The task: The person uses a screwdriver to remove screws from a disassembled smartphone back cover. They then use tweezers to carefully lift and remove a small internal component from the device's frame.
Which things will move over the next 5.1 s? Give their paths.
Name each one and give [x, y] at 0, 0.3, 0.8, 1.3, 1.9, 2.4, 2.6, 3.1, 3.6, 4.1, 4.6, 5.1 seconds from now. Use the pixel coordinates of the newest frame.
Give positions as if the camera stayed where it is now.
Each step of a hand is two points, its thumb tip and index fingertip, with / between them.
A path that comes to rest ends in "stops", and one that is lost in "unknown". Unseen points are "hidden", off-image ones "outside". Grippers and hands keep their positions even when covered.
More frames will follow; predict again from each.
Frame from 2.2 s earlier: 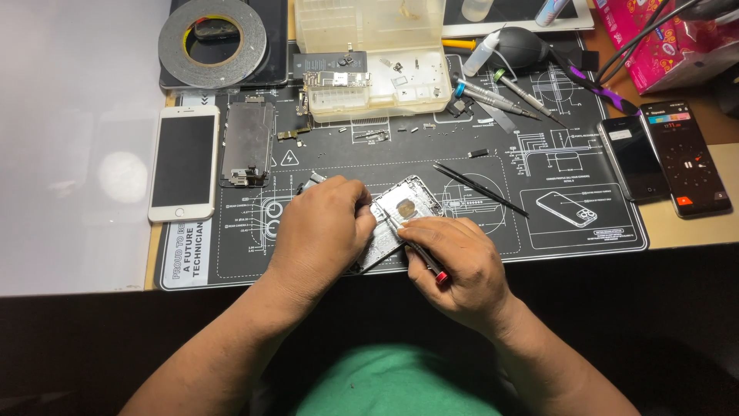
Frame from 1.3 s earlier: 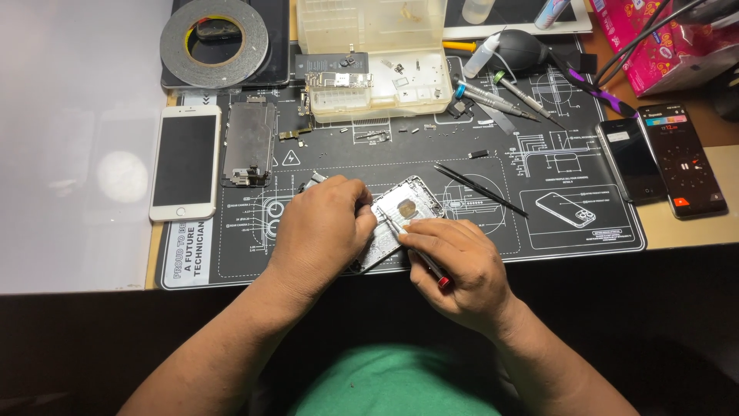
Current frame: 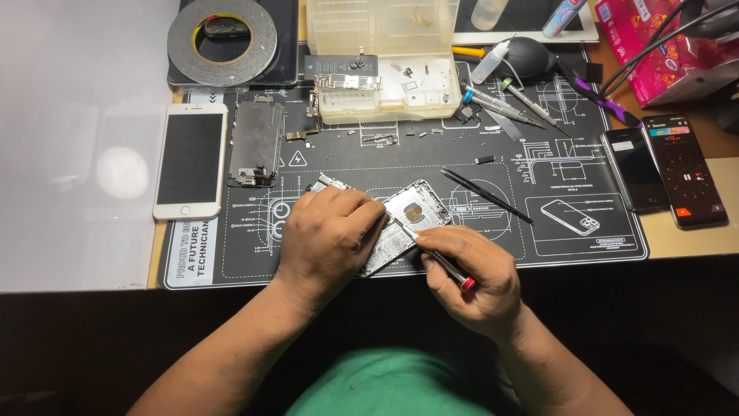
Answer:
red-capped precision screwdriver: [432, 251] [432, 251] [432, 251] [431, 251] [439, 250] [439, 250] [436, 250] [423, 250] [421, 249] [420, 246] [417, 249] [414, 237]
left hand: [379, 212]/[381, 213] [379, 211]/[379, 209] [379, 213]/[381, 211] [381, 212]/[379, 208] [383, 216]/[374, 204] [373, 210]/[371, 204] [374, 207]/[370, 205] [370, 207]/[369, 203] [369, 206]/[369, 206] [369, 203]/[368, 207] [370, 202]/[371, 203] [371, 205]/[373, 200]
right hand: [426, 257]/[418, 242] [427, 259]/[420, 242] [427, 258]/[417, 241] [426, 258]/[416, 241] [435, 255]/[423, 238] [433, 255]/[424, 240] [431, 256]/[421, 239] [421, 255]/[410, 238] [420, 255]/[408, 237] [420, 253]/[407, 235] [412, 253]/[405, 239] [422, 242]/[427, 245]

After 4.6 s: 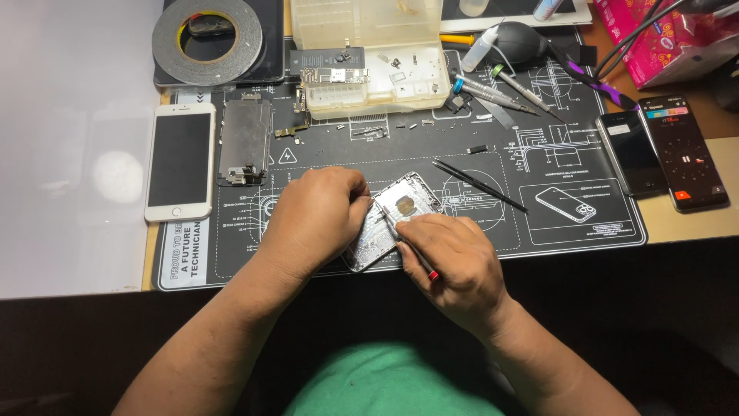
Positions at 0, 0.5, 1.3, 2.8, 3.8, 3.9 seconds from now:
red-capped precision screwdriver: [408, 240] [404, 229] [403, 238] [404, 227] [472, 190] [471, 187]
left hand: [360, 194]/[362, 195] [362, 197]/[363, 193] [360, 206]/[361, 205] [348, 206]/[356, 200] [274, 141]/[284, 135] [288, 139]/[293, 138]
right hand: [403, 245]/[395, 230] [412, 233]/[418, 235] [401, 238]/[408, 236] [399, 230]/[402, 225] [466, 189]/[469, 184] [466, 188]/[469, 182]

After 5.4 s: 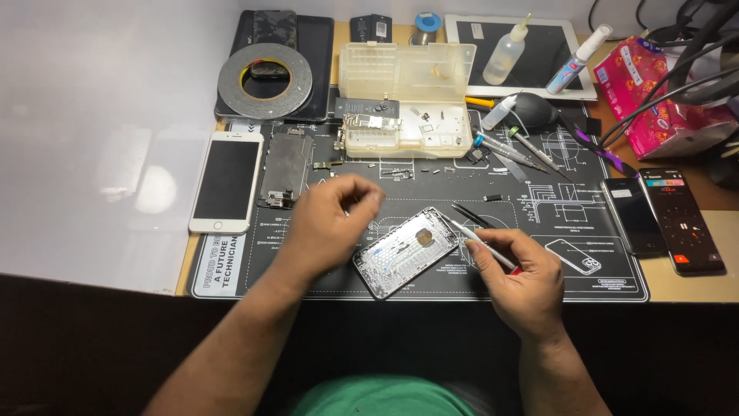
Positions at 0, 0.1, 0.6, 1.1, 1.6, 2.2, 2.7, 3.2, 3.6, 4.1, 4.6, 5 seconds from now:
red-capped precision screwdriver: [482, 244] [467, 250] [437, 254] [434, 253] [434, 252] [441, 255] [418, 275] [416, 274] [414, 271] stops
left hand: [380, 199]/[383, 201] [385, 214]/[389, 217] [379, 217]/[384, 225] [382, 220]/[389, 226] [382, 221]/[389, 226] [372, 218]/[381, 212] [401, 301]/[365, 239] [398, 291]/[366, 243] stops
right hand: [473, 241]/[476, 235] [456, 245]/[458, 238] [431, 262]/[437, 248] [431, 259]/[435, 248] [430, 260]/[436, 248] [435, 260]/[440, 248] [415, 278]/[419, 271] [414, 274]/[417, 269] [411, 275]/[418, 264] [408, 275]/[415, 271] [409, 269]/[413, 263] [408, 270]/[413, 261]

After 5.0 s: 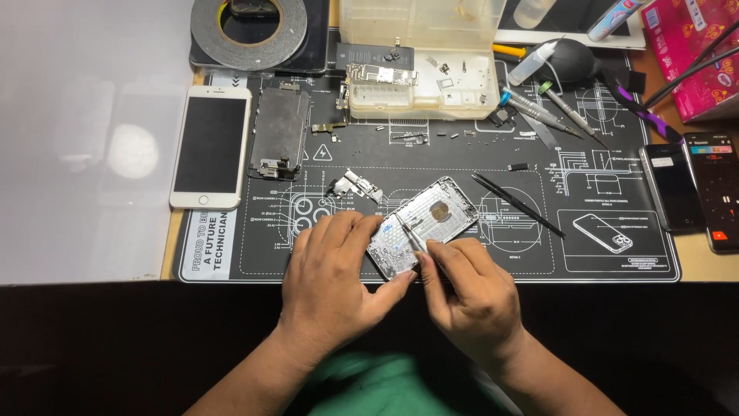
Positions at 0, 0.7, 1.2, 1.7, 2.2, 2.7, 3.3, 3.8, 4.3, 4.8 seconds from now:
silver smartphone back cover: [423, 228] [430, 255] [445, 252] [444, 248] [441, 253] [439, 254] [439, 258] [442, 250] stops
red-capped precision screwdriver: [426, 253] [589, 195] [575, 194] stops
black tweezers: [518, 205] [518, 205] [519, 202] [578, 224] [534, 217] [547, 210] [510, 251] [516, 257] [512, 250] [511, 250]
left hand: [409, 273]/[378, 222] [398, 297]/[395, 228] [420, 285]/[417, 208] [427, 290]/[433, 262] [425, 282]/[426, 265] [421, 281]/[422, 265] [410, 268]/[409, 274] [416, 257]/[424, 258] [427, 256]/[427, 253] [425, 254]/[429, 253]
right hand: [424, 255]/[430, 245] [599, 202]/[593, 193] [522, 214]/[524, 203] [593, 224]/[597, 223] [513, 224]/[517, 217] [510, 219]/[499, 211] [488, 249]/[483, 238] [483, 262]/[487, 242] [481, 253]/[486, 239] [481, 251]/[483, 242]

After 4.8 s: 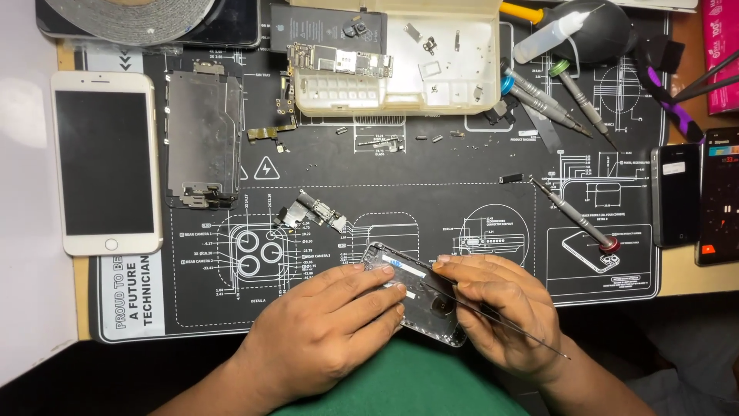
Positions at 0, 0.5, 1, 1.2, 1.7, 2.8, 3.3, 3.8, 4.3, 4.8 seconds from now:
black tweezers: [494, 318] [486, 318] [479, 305] [476, 303] [482, 302] [489, 310] [489, 313] [469, 300] [480, 316] [472, 326]
right hand: [460, 308]/[463, 295] [446, 304]/[456, 290] [447, 300]/[447, 284] [445, 295]/[447, 286] [445, 292]/[452, 282] [448, 303]/[454, 286] [447, 305]/[452, 288] [432, 302]/[438, 279] [440, 303]/[448, 288] [437, 307]/[447, 296]

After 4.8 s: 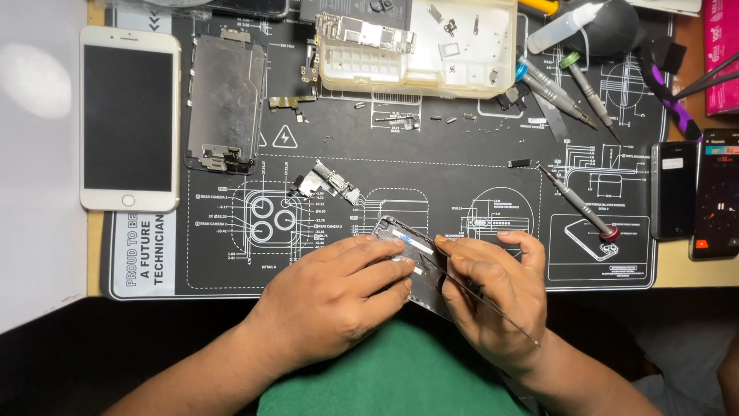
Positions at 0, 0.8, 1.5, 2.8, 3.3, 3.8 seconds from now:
black tweezers: [480, 297] [479, 302] [482, 274] [471, 268] [464, 281] [508, 276]
right hand: [447, 279]/[457, 269] [445, 280]/[455, 271] [447, 268]/[451, 255] [435, 258]/[438, 248] [435, 265]/[439, 255] [461, 261]/[469, 247]

